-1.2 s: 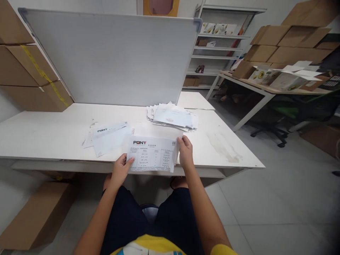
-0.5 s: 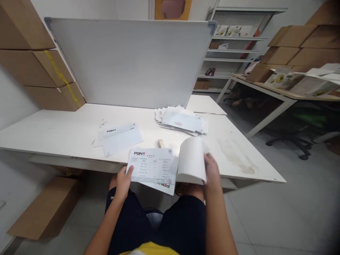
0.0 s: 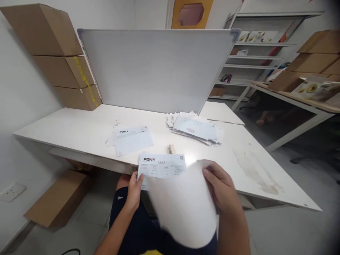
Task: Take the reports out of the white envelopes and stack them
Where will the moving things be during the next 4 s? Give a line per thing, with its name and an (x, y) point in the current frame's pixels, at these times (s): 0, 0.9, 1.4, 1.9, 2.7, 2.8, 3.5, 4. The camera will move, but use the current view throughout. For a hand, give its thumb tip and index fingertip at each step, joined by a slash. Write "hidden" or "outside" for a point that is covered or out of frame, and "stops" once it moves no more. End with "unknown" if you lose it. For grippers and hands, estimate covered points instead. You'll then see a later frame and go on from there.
bundle of white printed reports: (162, 170) (177, 157) (173, 160) (139, 137) (120, 158) (119, 158) (122, 168) (117, 150)
small pile of bluish-white PONY sheets: (131, 140) (131, 140) (131, 140) (131, 140) (111, 139) (111, 138) hidden hidden
left hand: (144, 174)/(143, 176) (155, 157)/(154, 153) (153, 161)/(153, 158) (114, 141)/(114, 140) (114, 165)/(111, 163) (114, 164)/(110, 162) (109, 169)/(110, 166) (100, 153)/(99, 150)
right hand: (201, 170)/(197, 168) (198, 166)/(197, 162) (189, 161)/(190, 156) (153, 139)/(155, 132) (139, 147)/(140, 144) (139, 140)/(139, 139) (130, 148)/(129, 144) (144, 149)/(145, 140)

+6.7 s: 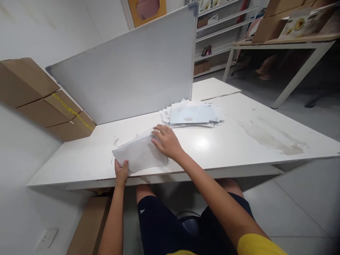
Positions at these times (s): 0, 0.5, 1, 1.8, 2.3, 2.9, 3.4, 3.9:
bundle of white printed reports: (141, 153) (140, 181) (176, 201) (206, 174) (205, 168) (220, 157) (142, 131) hidden
light blue report with red stamp: (192, 114) (192, 114) (192, 114) (192, 114) (192, 114) (192, 114) (192, 114) (194, 127)
left hand: (126, 159)/(121, 153) (121, 181)/(121, 174) (149, 199)/(146, 190) (174, 167)/(174, 167) (189, 160)/(188, 151) (176, 163)/(166, 150) (133, 140)/(132, 141) unknown
right hand: (152, 140)/(150, 134) (154, 167)/(155, 156) (206, 193)/(187, 193) (234, 174)/(230, 166) (226, 166)/(221, 160) (251, 163)/(247, 155) (164, 125)/(161, 121) (202, 119)/(209, 110)

